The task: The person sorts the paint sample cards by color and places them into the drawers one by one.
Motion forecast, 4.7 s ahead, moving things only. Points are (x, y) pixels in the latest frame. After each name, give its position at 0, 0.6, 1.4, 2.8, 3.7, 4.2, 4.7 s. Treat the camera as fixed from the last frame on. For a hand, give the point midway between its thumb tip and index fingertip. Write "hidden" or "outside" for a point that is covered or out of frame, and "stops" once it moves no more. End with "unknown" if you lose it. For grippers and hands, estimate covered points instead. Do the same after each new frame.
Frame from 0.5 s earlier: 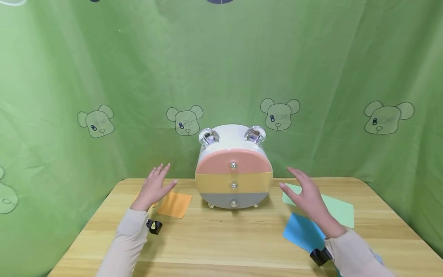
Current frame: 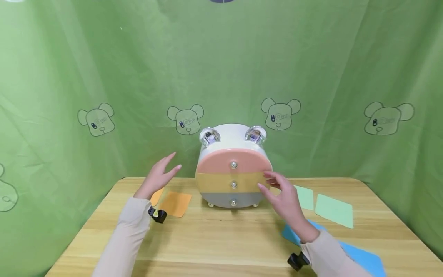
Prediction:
pink drawer: (234, 162) (234, 162) (232, 161) (234, 172) (237, 185) stops
left hand: (190, 158) (203, 143) (212, 137) stops
right hand: (271, 179) (247, 172) (243, 165) (244, 182) (248, 207) (248, 209) (254, 212)

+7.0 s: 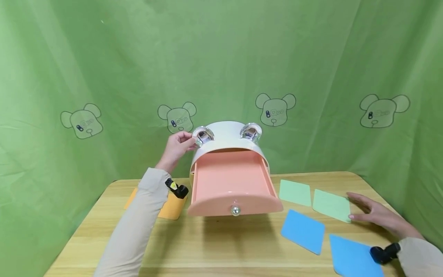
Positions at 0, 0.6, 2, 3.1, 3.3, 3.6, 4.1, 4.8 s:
light green paint sample card: (332, 205) (332, 205) (332, 204) (334, 203) (334, 202) (332, 200) (315, 189) (286, 175)
right hand: (358, 201) (357, 205) (355, 205) (358, 203) (359, 202) (357, 199) (342, 188) (314, 171)

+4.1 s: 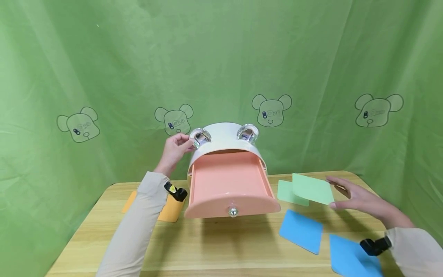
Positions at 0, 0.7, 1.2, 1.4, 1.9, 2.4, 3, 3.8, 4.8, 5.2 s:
light green paint sample card: (312, 189) (283, 175) (251, 173) (244, 173) (235, 185) stops
right hand: (338, 187) (310, 171) (278, 168) (270, 168) (262, 170) (291, 166) (306, 180) (311, 190) stops

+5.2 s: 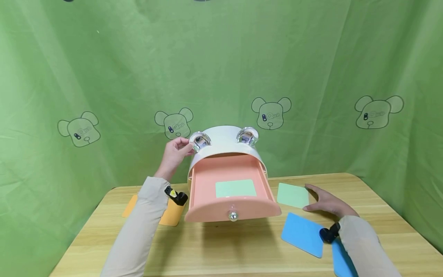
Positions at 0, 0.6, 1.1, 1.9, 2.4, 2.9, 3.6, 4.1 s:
light green paint sample card: (293, 196) (292, 196) (292, 197) (292, 196) (291, 196) (290, 196) (291, 194) (294, 186)
right hand: (313, 196) (313, 196) (314, 197) (314, 195) (313, 196) (312, 197) (312, 195) (318, 186)

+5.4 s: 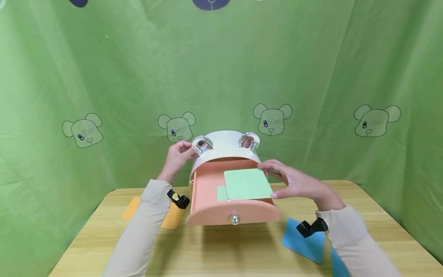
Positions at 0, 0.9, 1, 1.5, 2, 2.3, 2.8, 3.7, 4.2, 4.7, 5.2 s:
pink drawer: (233, 202) (233, 202) (233, 202) (233, 202) (232, 202) (232, 196) (230, 182) (227, 171) stops
right hand: (275, 178) (270, 180) (267, 186) (252, 218) (245, 222) (245, 214) (243, 194) (239, 175) (242, 194) (239, 194) (239, 193)

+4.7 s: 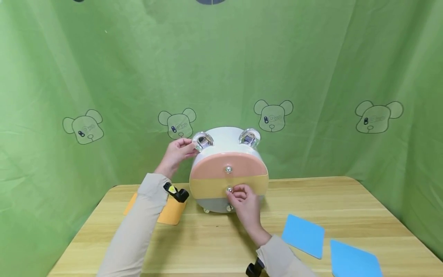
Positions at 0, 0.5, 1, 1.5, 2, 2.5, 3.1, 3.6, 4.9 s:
yellow drawer: (228, 188) (228, 188) (228, 190) (230, 195) (231, 198) (231, 201) (232, 203) stops
right hand: (240, 191) (239, 190) (239, 195) (241, 206) (242, 211) (241, 217) (244, 224) (247, 227) (281, 231)

